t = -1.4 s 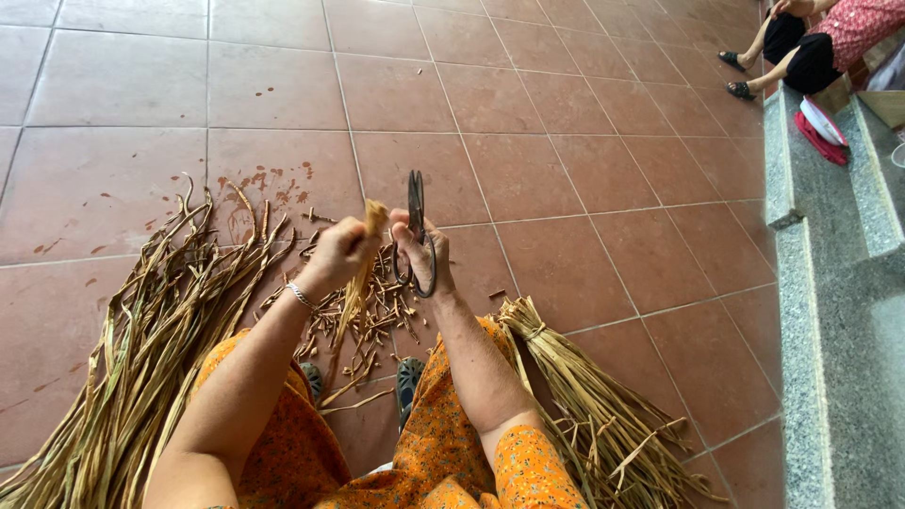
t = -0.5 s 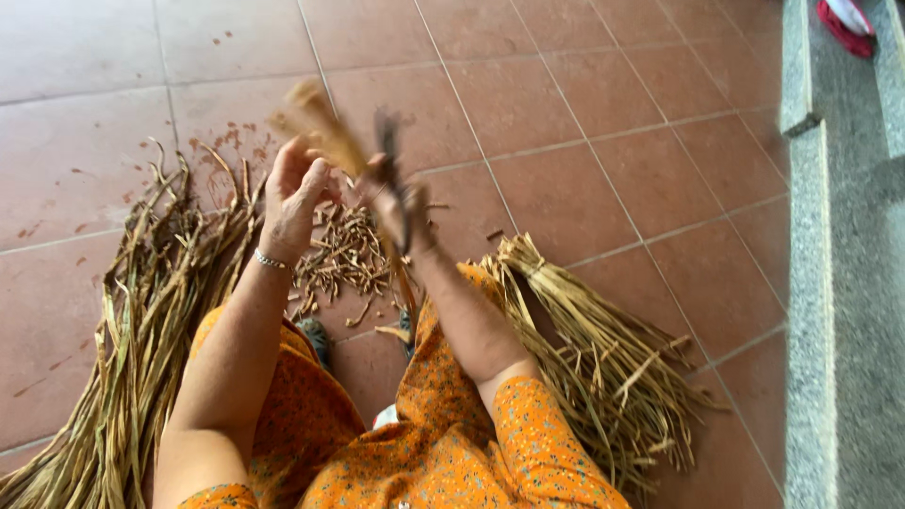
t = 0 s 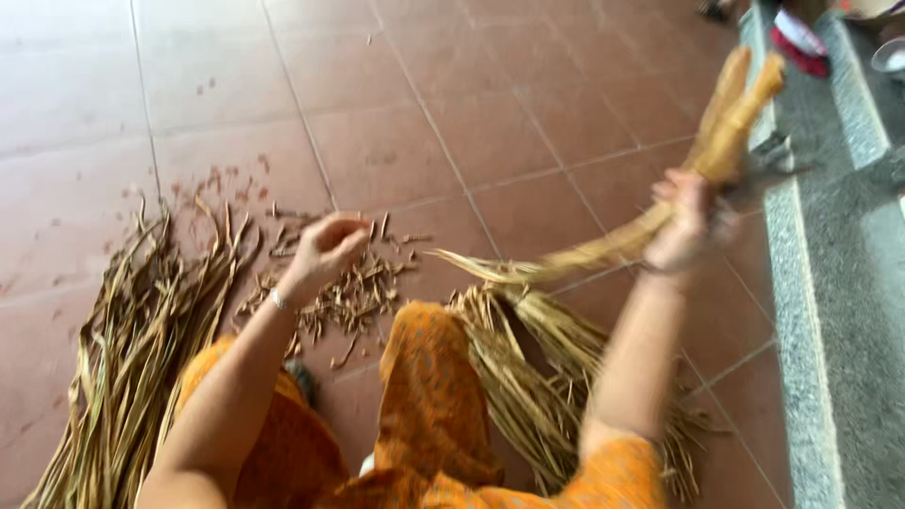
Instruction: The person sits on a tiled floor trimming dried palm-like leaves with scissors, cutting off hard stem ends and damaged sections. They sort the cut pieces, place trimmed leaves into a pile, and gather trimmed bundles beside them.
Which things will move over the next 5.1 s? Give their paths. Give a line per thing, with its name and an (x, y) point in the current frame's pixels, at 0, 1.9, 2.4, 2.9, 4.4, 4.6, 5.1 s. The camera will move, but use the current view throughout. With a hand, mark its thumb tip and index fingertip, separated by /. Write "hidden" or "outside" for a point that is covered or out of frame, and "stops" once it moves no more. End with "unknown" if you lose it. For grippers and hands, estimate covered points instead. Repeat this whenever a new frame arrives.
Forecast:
black metal scissors: (735, 191) (509, 329) (496, 293) (482, 253) (428, 234) (417, 274) (421, 275)
small bunch of dried leaves: hidden hidden hidden hidden (399, 232) (382, 233) (361, 247)
right hand: (698, 176)/(681, 174) (498, 327)/(501, 324) (495, 320)/(500, 319) (474, 260)/(478, 258) (412, 246)/(408, 235) (398, 275)/(397, 262) (405, 278)/(401, 267)

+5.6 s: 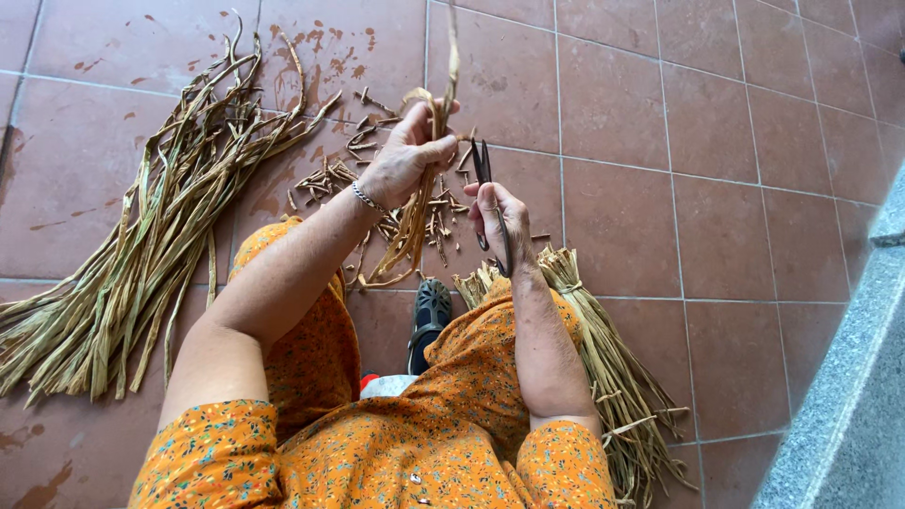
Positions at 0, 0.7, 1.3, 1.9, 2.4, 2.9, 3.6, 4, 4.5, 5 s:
black metal scissors: (486, 198) (506, 191) (494, 197) (517, 192) (514, 195) (489, 199) (497, 201) (488, 196) (499, 189) (467, 173)
small bunch of dried leaves: (427, 170) (417, 185) (405, 180) (391, 177) (378, 182) (374, 182) (357, 203) (353, 211) (346, 202) (356, 167)
left hand: (454, 140)/(458, 108) (459, 164)/(463, 151) (448, 148)/(452, 152) (436, 160)/(447, 159) (423, 150)/(437, 163) (419, 168)/(443, 155) (406, 210)/(430, 201) (394, 218)/(415, 213) (378, 203)/(395, 194) (378, 143)/(404, 108)
right hand: (486, 186)/(468, 193) (509, 178)/(481, 187) (509, 186)/(476, 201) (517, 181)/(495, 183) (516, 185)/(496, 204) (501, 182)/(470, 191) (518, 188)/(470, 191) (507, 185)/(463, 187) (512, 181)/(481, 200) (442, 164)/(486, 139)

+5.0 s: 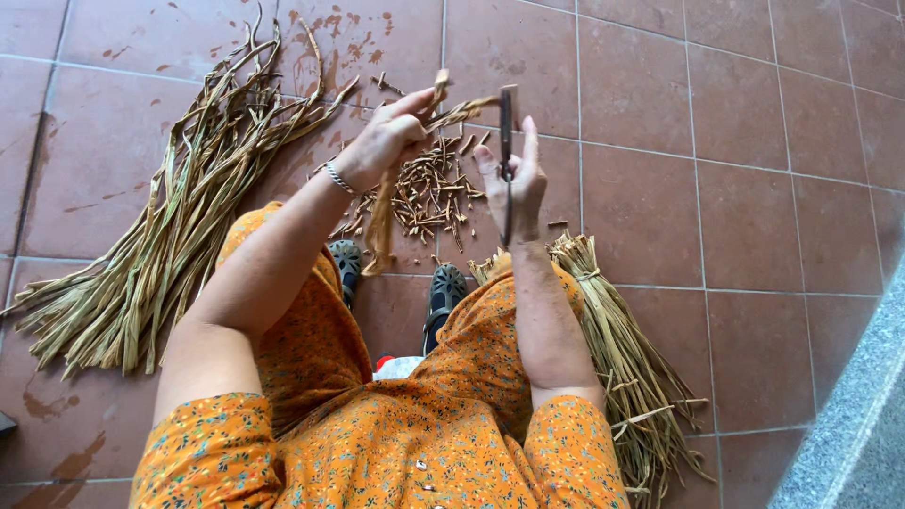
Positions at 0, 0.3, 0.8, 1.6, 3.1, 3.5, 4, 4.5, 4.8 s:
black metal scissors: (506, 158) (488, 144) (531, 137) (446, 275) (530, 142) (510, 148) (503, 146) (485, 158) (473, 163)
small bunch of dried leaves: (399, 153) (433, 169) (467, 156) (375, 130) (451, 181) (453, 181) (445, 177) (438, 181) (434, 184)
left hand: (420, 130)/(445, 94) (455, 159)/(479, 113) (458, 153)/(467, 173) (359, 44)/(366, 57) (466, 151)/(467, 153) (461, 140)/(474, 141) (451, 125)/(459, 128) (461, 127)/(475, 126) (456, 124)/(465, 127)
right hand: (482, 150)/(526, 124) (468, 135)/(470, 148) (511, 115)/(502, 129) (437, 281)/(438, 274) (492, 134)/(504, 120) (470, 146)/(489, 137) (468, 145)/(483, 138) (468, 153)/(473, 141) (456, 152)/(462, 139)

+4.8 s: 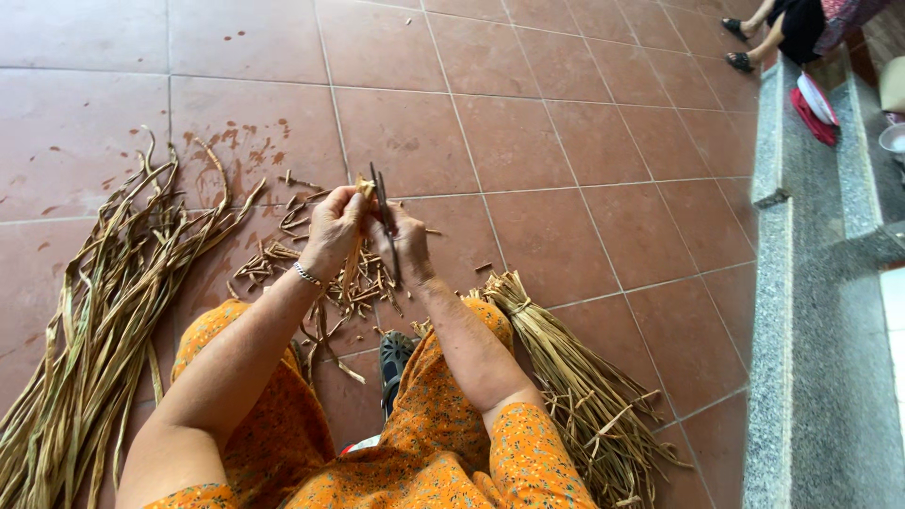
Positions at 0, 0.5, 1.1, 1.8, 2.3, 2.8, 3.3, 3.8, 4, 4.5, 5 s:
black metal scissors: (386, 223) (386, 222) (384, 222) (601, 222) (527, 294) (490, 331) (502, 341) (528, 254) (485, 177) (399, 216) (417, 242)
small bunch of dried leaves: (355, 247) (361, 247) (363, 245) (515, 218) (739, 372) (519, 389) (521, 393) hidden hidden hidden hidden
left hand: (363, 195)/(372, 196) (366, 196)/(378, 195) (361, 185)/(372, 189) (314, 185)/(323, 178) (332, 212)/(335, 214) (341, 229)/(347, 224) (305, 208)/(313, 205) outside (10, 421)/outside (98, 335)/(24, 326) (88, 327)/(70, 341)
right hand: (369, 217)/(371, 206) (368, 214)/(374, 198) (369, 213)/(375, 195) (577, 204)/(559, 199) (726, 352)/(733, 338) (485, 337)/(489, 328) (487, 337)/(497, 322) (509, 245)/(511, 247) (463, 180)/(465, 171) (382, 229)/(381, 214) (409, 261)/(413, 241)

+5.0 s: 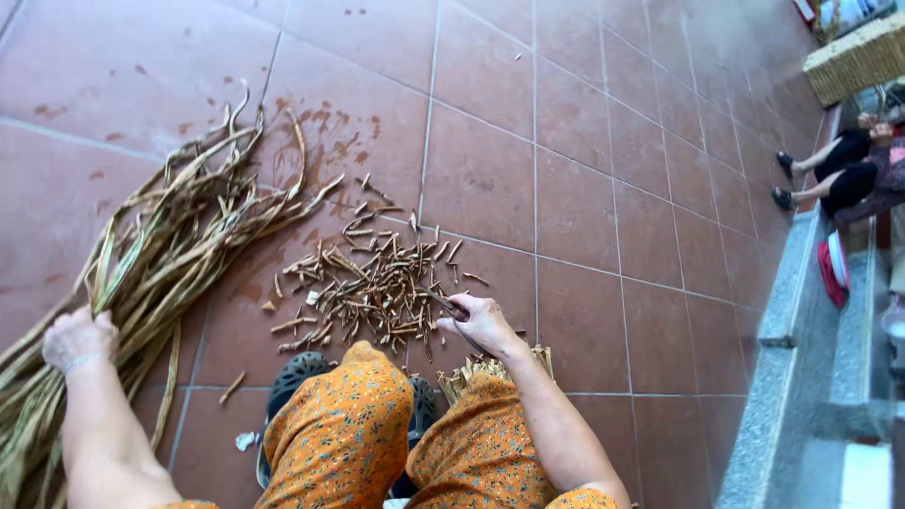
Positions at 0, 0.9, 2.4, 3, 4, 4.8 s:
black metal scissors: (452, 308) (459, 337) (454, 357) (513, 313) (503, 309) (523, 309)
bunch of dried leaves with ragged tips: (96, 311) (108, 283) (439, 267) (466, 272) (469, 276) (459, 271)
left hand: (115, 289)/(91, 297) (137, 258)/(138, 264) (455, 194)/(460, 199) (493, 260)/(486, 260) (488, 276)/(487, 268) (483, 262)/(482, 261)
right hand: (440, 325)/(448, 304) (442, 347)/(451, 323) (434, 347)/(438, 333) (517, 304)/(496, 284) (510, 303)/(480, 312) (550, 296)/(502, 297)

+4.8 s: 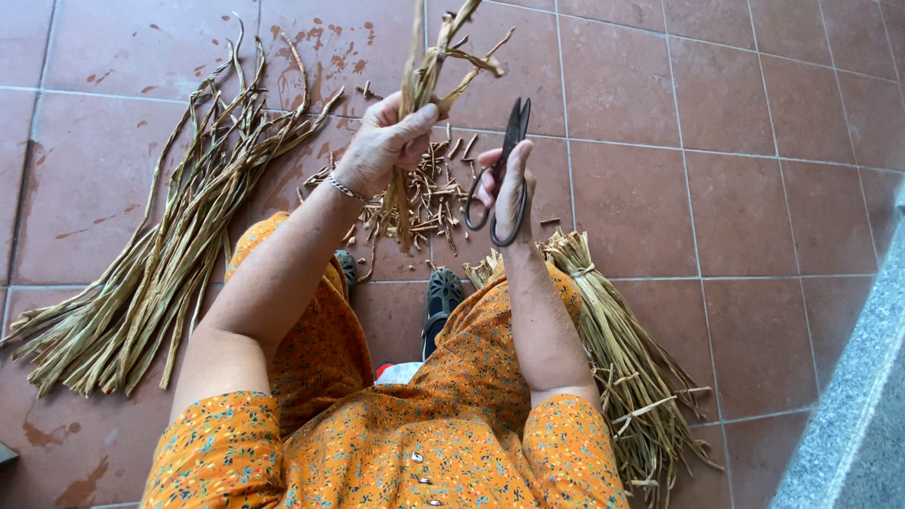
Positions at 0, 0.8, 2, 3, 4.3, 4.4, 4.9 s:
black metal scissors: (505, 170) (490, 183) (506, 182) (539, 180) (517, 169) (502, 171) (477, 187)
bunch of dried leaves with ragged tips: (407, 127) (387, 141) (375, 137) (376, 132) (398, 162) (395, 156) (396, 145)
left hand: (430, 111)/(433, 113) (411, 136)/(418, 134) (400, 130)/(395, 142) (400, 119)/(415, 127) (429, 172)/(429, 170) (426, 166)/(427, 159) (420, 140)/(430, 131)
right hand: (528, 146)/(484, 163) (489, 171)/(465, 174) (512, 176)/(483, 171) (564, 166)/(518, 173) (522, 160)/(496, 175) (505, 164)/(483, 176) (489, 171)/(455, 191)

